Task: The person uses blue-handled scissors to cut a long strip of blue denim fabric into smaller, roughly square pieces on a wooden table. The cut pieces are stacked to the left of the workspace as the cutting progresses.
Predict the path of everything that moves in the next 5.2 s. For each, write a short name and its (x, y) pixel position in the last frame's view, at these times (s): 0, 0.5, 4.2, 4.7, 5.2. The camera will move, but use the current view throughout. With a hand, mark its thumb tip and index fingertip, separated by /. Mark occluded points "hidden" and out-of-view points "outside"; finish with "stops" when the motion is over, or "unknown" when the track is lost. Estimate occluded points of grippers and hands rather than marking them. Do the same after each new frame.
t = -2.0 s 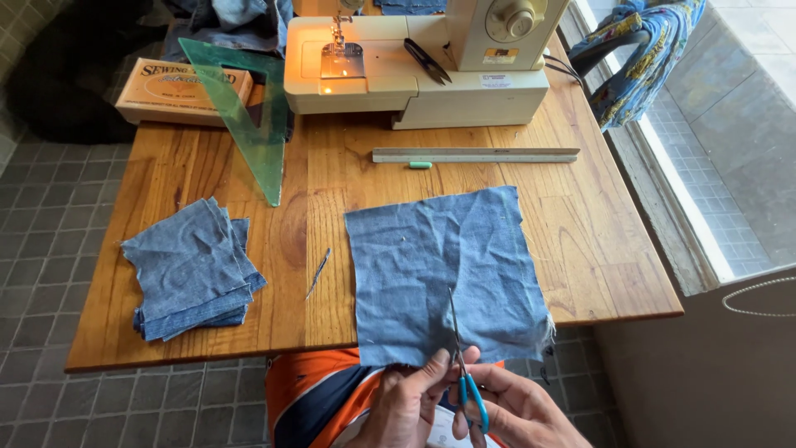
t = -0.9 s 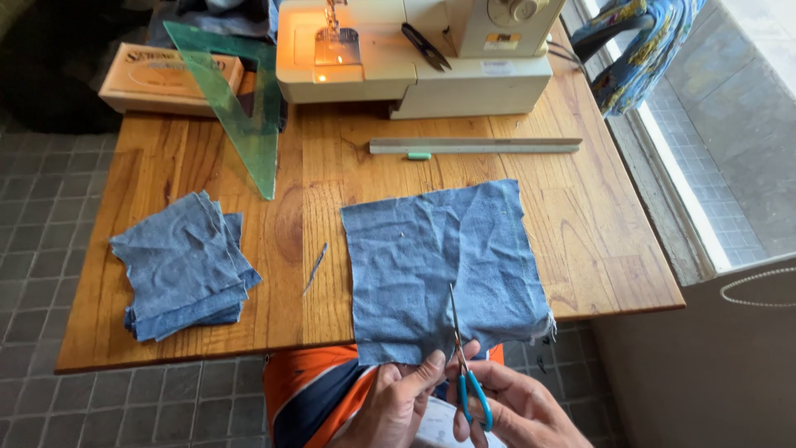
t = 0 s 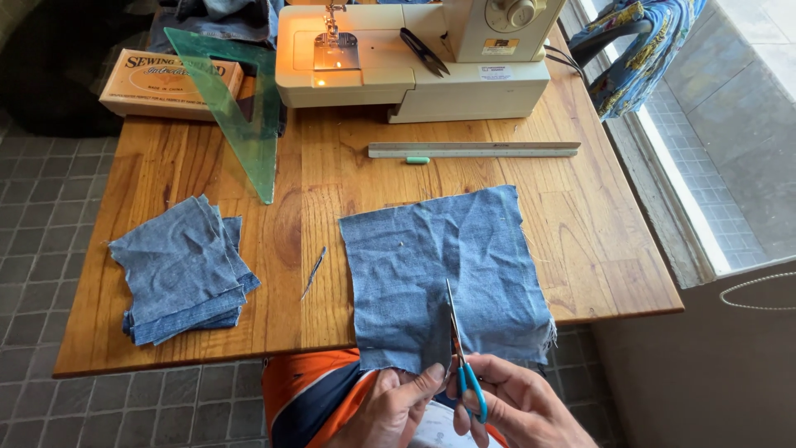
blue-handled scissors: (461, 361) (460, 348) (422, 241) (417, 190) (563, 293)
left hand: (444, 363)/(458, 387) (446, 376)/(461, 364) unknown
right hand: (470, 394)/(445, 372) (471, 382)/(444, 361) (434, 255)/(414, 265) (433, 204)/(408, 203) (573, 331)/(544, 298)

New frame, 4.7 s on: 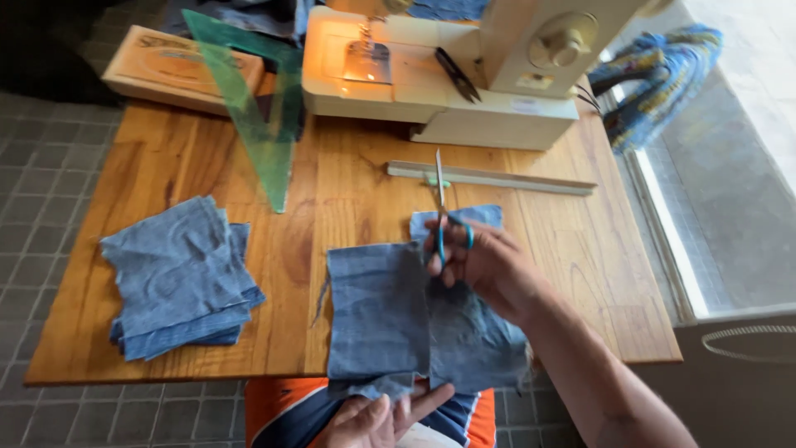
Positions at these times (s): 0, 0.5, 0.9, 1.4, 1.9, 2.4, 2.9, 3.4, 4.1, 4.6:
blue-handled scissors: (443, 218) (579, 339) outside outside outside outside outside outside outside (519, 433)
large blue denim piece: (475, 311) (475, 311) (478, 308) (490, 314) (491, 315) (497, 322) (494, 320) (488, 316) (500, 326) (497, 325)
right hand: (460, 236)/(430, 229) (590, 381)/(558, 340) outside/(524, 442) outside outside outside outside outside outside/(508, 443) outside/(512, 432)

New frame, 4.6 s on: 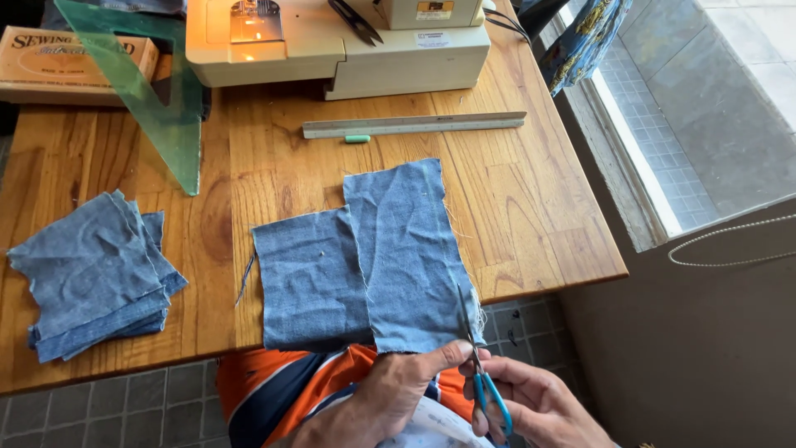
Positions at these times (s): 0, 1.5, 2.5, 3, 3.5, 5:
blue-handled scissors: (478, 367) (472, 351) (463, 332) (463, 323) (456, 321) (442, 262)
large blue denim piece: (408, 258) (402, 251) (399, 252) (400, 253) (399, 257) (392, 224)
left hand: (465, 345)/(482, 354) (458, 335)/(463, 338) (452, 334)/(457, 345) (449, 337)/(449, 317) (449, 353)/(449, 354) (411, 209)/(399, 175)
right hand: (497, 402)/(472, 368) (491, 385)/(462, 358) (482, 365)/(449, 347) (476, 357)/(447, 338) (469, 356)/(441, 336) (451, 286)/(429, 275)

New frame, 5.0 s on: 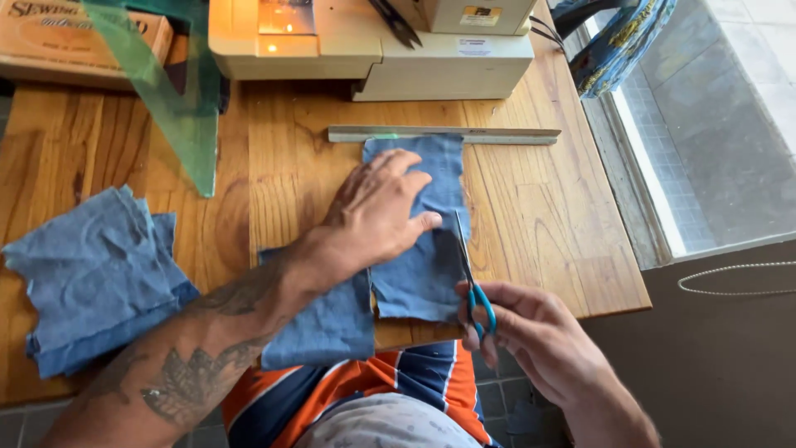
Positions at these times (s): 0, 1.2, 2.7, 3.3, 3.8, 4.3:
blue-handled scissors: (471, 284) (456, 263) (455, 251) (459, 234) (458, 233) (465, 231)
large blue denim piece: (417, 236) (405, 194) (407, 198) (413, 192) (418, 196) (424, 205)
left hand: (439, 223)/(427, 186) (434, 281)/(438, 273) (433, 280)/(424, 288) (440, 285)/(426, 287) (443, 292)/(427, 300) (445, 303)/(446, 304)
right hand: (481, 311)/(454, 294) (468, 286)/(441, 273) (465, 271)/(436, 273) (465, 253)/(436, 248) (462, 250)/(434, 245) (467, 246)/(440, 241)

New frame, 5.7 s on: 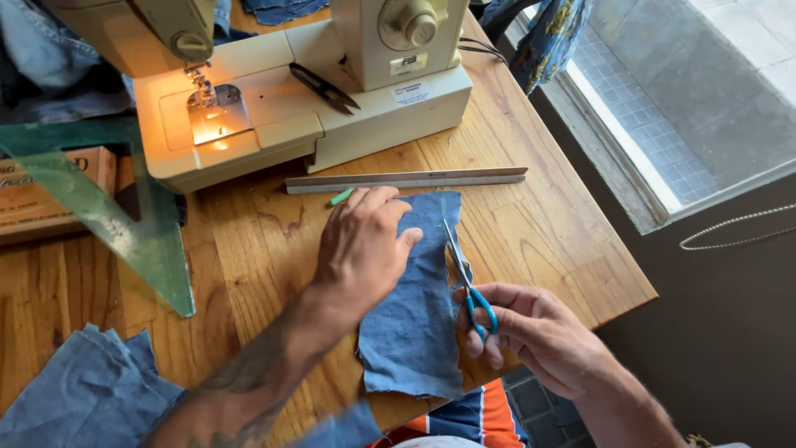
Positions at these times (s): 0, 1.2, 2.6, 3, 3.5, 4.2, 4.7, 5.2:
blue-handled scissors: (468, 286) (455, 295) (457, 291) (451, 292) (451, 288) (450, 280) (449, 297) (442, 286)
left hand: (419, 239)/(407, 214) (437, 247)/(406, 219) (435, 252)/(437, 244) (433, 243)/(419, 229) (434, 244)/(422, 232) (437, 252)/(424, 241) (430, 245)/(426, 243) (426, 235)/(423, 242)
right hand: (484, 312)/(452, 301) (468, 329)/(440, 297) (475, 330)/(443, 293) (470, 334)/(438, 292) (468, 332)/(438, 290) (466, 321)/(436, 282) (470, 341)/(442, 296) (462, 330)/(438, 286)

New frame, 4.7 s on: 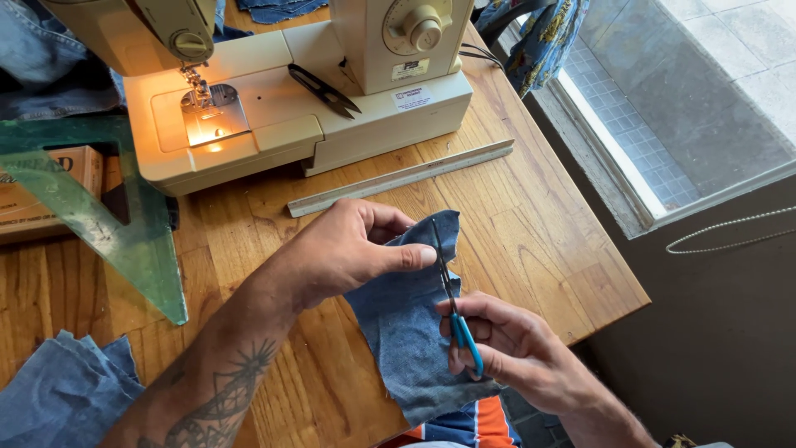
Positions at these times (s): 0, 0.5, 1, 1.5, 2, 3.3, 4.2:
blue-handled scissors: (453, 309) (446, 298) (446, 296) (446, 295) (441, 290) (426, 271) (450, 249)
left hand: (434, 257)/(429, 254) (429, 245)/(426, 253) (431, 255)/(423, 265) (425, 257)/(431, 258) (423, 241)/(418, 252) (403, 226)/(405, 233) (393, 231)/(396, 234)
right hand: (474, 353)/(445, 307) (467, 343)/(441, 297) (469, 342)/(441, 295) (465, 340)/(442, 295) (458, 335)/(433, 289) (444, 308)/(418, 268) (459, 294)/(439, 250)

